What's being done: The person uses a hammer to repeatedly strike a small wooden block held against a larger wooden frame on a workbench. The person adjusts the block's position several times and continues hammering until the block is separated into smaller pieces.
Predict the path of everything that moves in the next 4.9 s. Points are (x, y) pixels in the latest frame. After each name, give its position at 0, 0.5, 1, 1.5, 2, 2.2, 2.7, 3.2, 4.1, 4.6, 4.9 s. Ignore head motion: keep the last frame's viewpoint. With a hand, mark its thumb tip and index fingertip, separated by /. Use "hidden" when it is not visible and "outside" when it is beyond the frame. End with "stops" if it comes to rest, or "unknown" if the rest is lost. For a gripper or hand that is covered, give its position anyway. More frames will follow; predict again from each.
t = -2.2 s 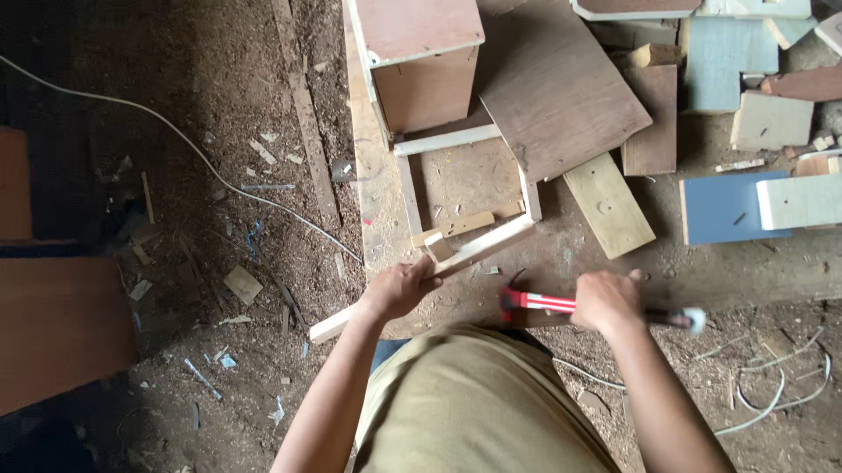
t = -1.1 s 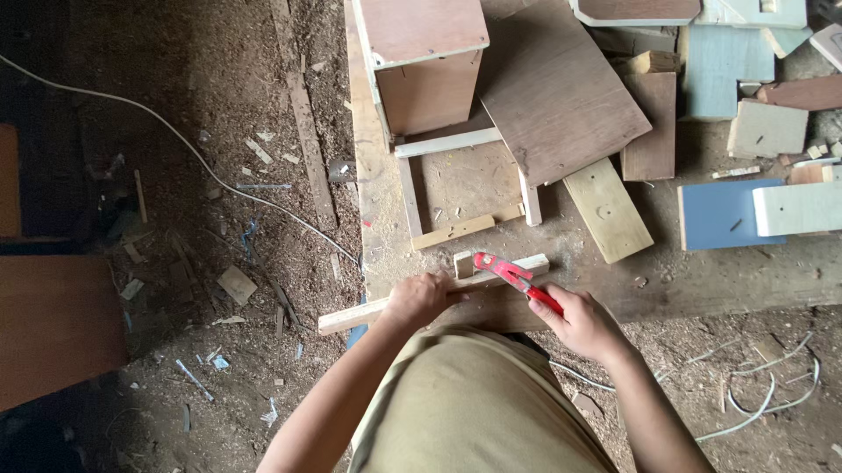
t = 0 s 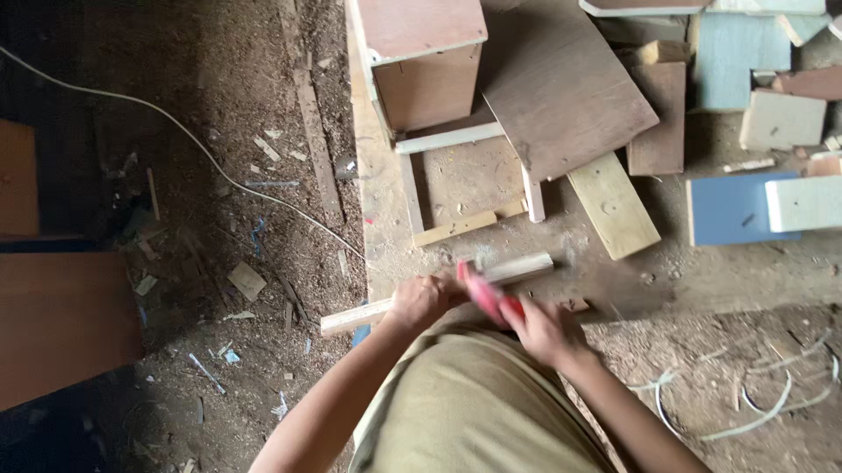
red claw hammer: (507, 306) (516, 297) (540, 299) (540, 302) (553, 310) (534, 311) (504, 308) (490, 299) (490, 298) (487, 298) (486, 305)
long wooden strip with short attached block: (441, 292) (436, 294) (443, 282) (444, 283) (437, 267) (435, 271) stops
left hand: (460, 297)/(441, 292) (462, 303)/(439, 283) (451, 293)/(441, 268) (468, 307)/(474, 257) (454, 269)/(464, 249) (454, 265)/(451, 254) (452, 262)/(447, 249) (450, 255)/(438, 260) (446, 278)/(436, 267) stops
right hand: (504, 310)/(513, 293) (513, 301)/(524, 309) (533, 306)/(543, 317) (540, 312)/(539, 304) (542, 321)/(557, 303) (524, 317)/(539, 307) (491, 310)/(508, 307) (480, 300)/(483, 306) (479, 296)/(490, 293) (474, 295)/(484, 293) (474, 299)/(485, 304)

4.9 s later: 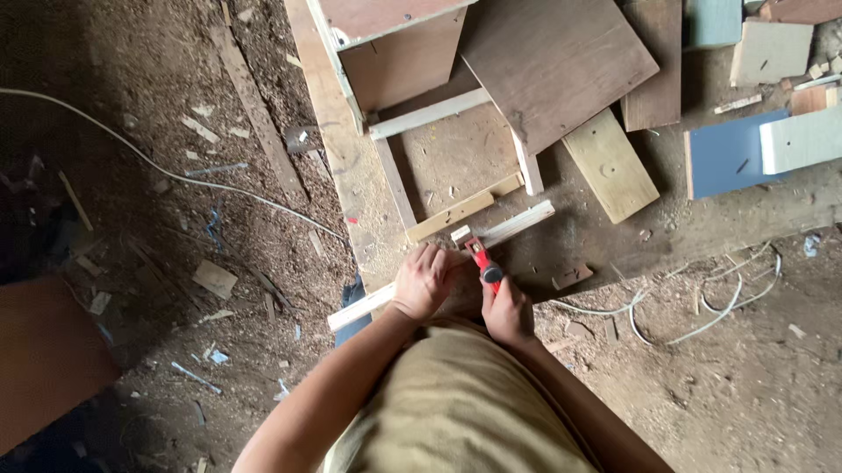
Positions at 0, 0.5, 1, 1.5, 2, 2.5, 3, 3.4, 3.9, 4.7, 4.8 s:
red claw hammer: (495, 282) (494, 279) (500, 267) (496, 264) (510, 273) (504, 273) (495, 267) (499, 270) (498, 272) (493, 272) (492, 277)
right hand: (483, 279)/(494, 281) (491, 279)/(504, 272) (488, 270)/(503, 272) (489, 271)/(505, 268) (500, 274)/(510, 275) (499, 276)/(512, 276) (497, 271)/(508, 266) (495, 272)/(508, 278) (491, 272)/(504, 277) (490, 276)/(499, 271) (490, 275)/(499, 269)

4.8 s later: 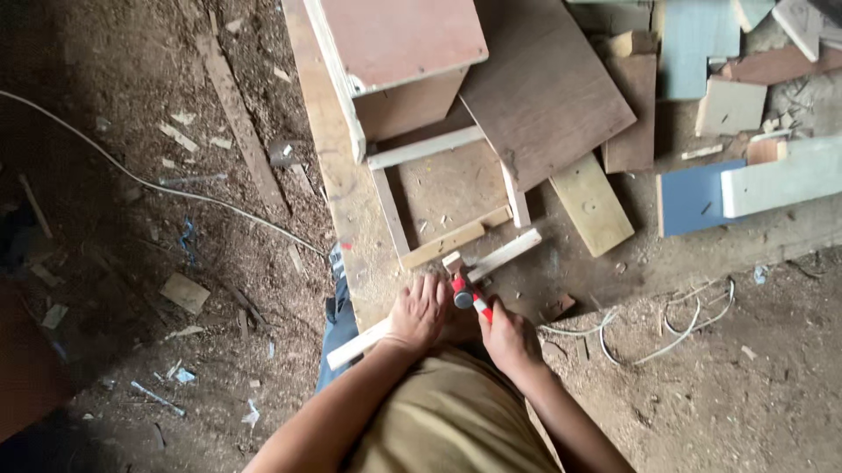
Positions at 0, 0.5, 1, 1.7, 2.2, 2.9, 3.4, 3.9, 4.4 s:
red claw hammer: (484, 310) (494, 309) (494, 322) (497, 312) (511, 331) (495, 330) (490, 334) (507, 334) (504, 324)
long wooden strip with short attached block: (437, 297) (439, 293) (439, 299) (456, 290) (468, 294) (454, 301) (449, 304) stops
left hand: (442, 301)/(439, 280) (446, 304)/(440, 281) (451, 307)/(440, 283) (467, 312)/(452, 278) (465, 312)/(461, 294) (457, 312)/(461, 286) (446, 316)/(455, 290) stops
right hand: (482, 308)/(490, 302) (486, 316)/(494, 309) (498, 333)/(506, 316) (494, 337)/(509, 318) (511, 342)/(522, 332) (496, 341)/(509, 341) (487, 345)/(497, 345) (502, 350)/(500, 352) (503, 339)/(499, 349)

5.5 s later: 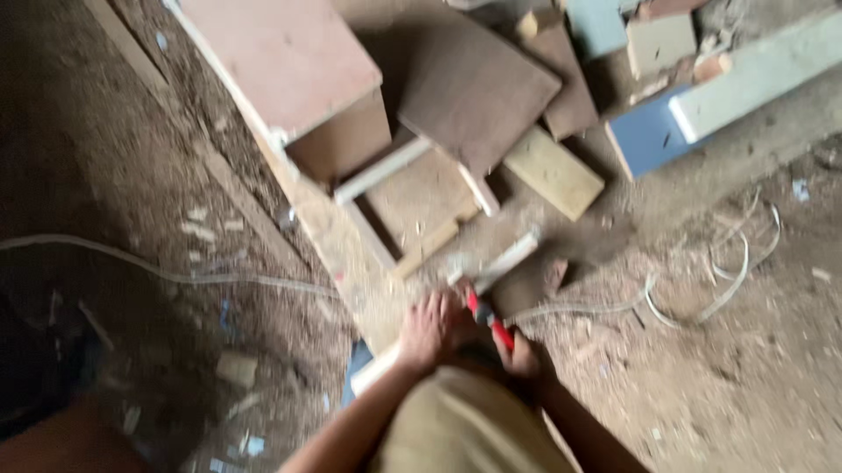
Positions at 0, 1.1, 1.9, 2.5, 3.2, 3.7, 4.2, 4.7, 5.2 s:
red claw hammer: (500, 330) (507, 334) (510, 340) (504, 341) (509, 332) (518, 309) (552, 276) (501, 279) (505, 274)
long wooden strip with short attached block: (447, 310) (463, 307) (469, 311) (467, 319) (464, 307) (462, 286) (404, 278) (443, 270) (478, 240)
left hand: (449, 308)/(444, 282) (470, 312)/(460, 293) (474, 322)/(465, 302) (471, 333)/(453, 299) (471, 313)/(459, 294) (471, 303)/(457, 288) (416, 294)/(389, 282) (448, 287)/(429, 259) (450, 279)/(437, 233)
right hand: (495, 328)/(504, 328) (507, 340)/(516, 336) (509, 346)/(512, 341) (503, 343)/(511, 343) (504, 335)/(511, 335) (510, 320)/(513, 336) (540, 287)/(544, 299) (499, 293)/(510, 272) (472, 282)/(484, 252)

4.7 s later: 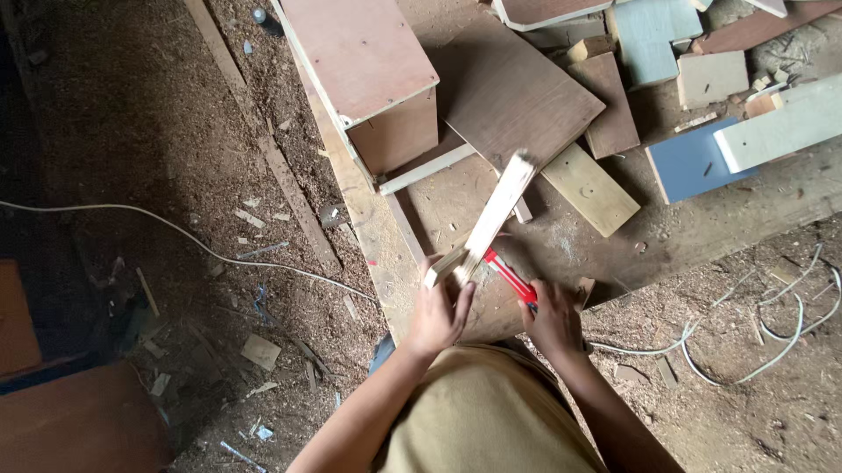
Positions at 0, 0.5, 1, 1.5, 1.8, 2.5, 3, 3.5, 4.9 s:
long wooden strip with short attached block: (467, 265) (503, 242) (490, 298) (486, 315) (484, 312) (487, 309) (492, 329) (493, 344) (488, 343)
left hand: (470, 283)/(455, 254) (472, 270)/(464, 231) (465, 312)/(472, 308) (467, 326)/(464, 319) (466, 324)/(465, 317) (382, 287)/(357, 273) (450, 344)/(429, 309) (442, 350)/(435, 340) (441, 343)/(437, 353)
right hand: (520, 302)/(533, 283) (494, 285)/(508, 257) (502, 324)/(497, 284) (497, 330)/(487, 307) (487, 326)/(480, 300) (495, 306)/(487, 289) (496, 325)/(487, 311) (494, 337)/(490, 332) (492, 352)/(491, 345)

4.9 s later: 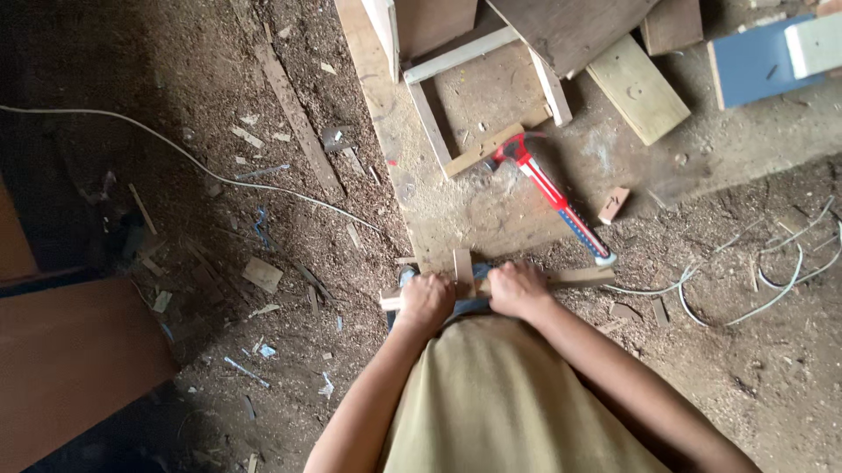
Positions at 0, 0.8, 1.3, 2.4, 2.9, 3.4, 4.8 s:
long wooden strip with short attached block: (497, 286) (481, 292) (482, 296) (483, 296) (483, 290) (485, 297) (482, 297)
left hand: (447, 285)/(443, 297) (430, 284)/(425, 294) (432, 289)/(427, 298) (431, 287)/(426, 295) (425, 288)/(425, 265) (423, 292)/(422, 279) (425, 290)/(420, 295)
right hand: (501, 295)/(500, 290) (482, 292)/(482, 290) (484, 298)/(487, 299) (481, 294)/(486, 295) (476, 285)/(482, 283) (486, 299)/(488, 299) (474, 306)/(478, 281)

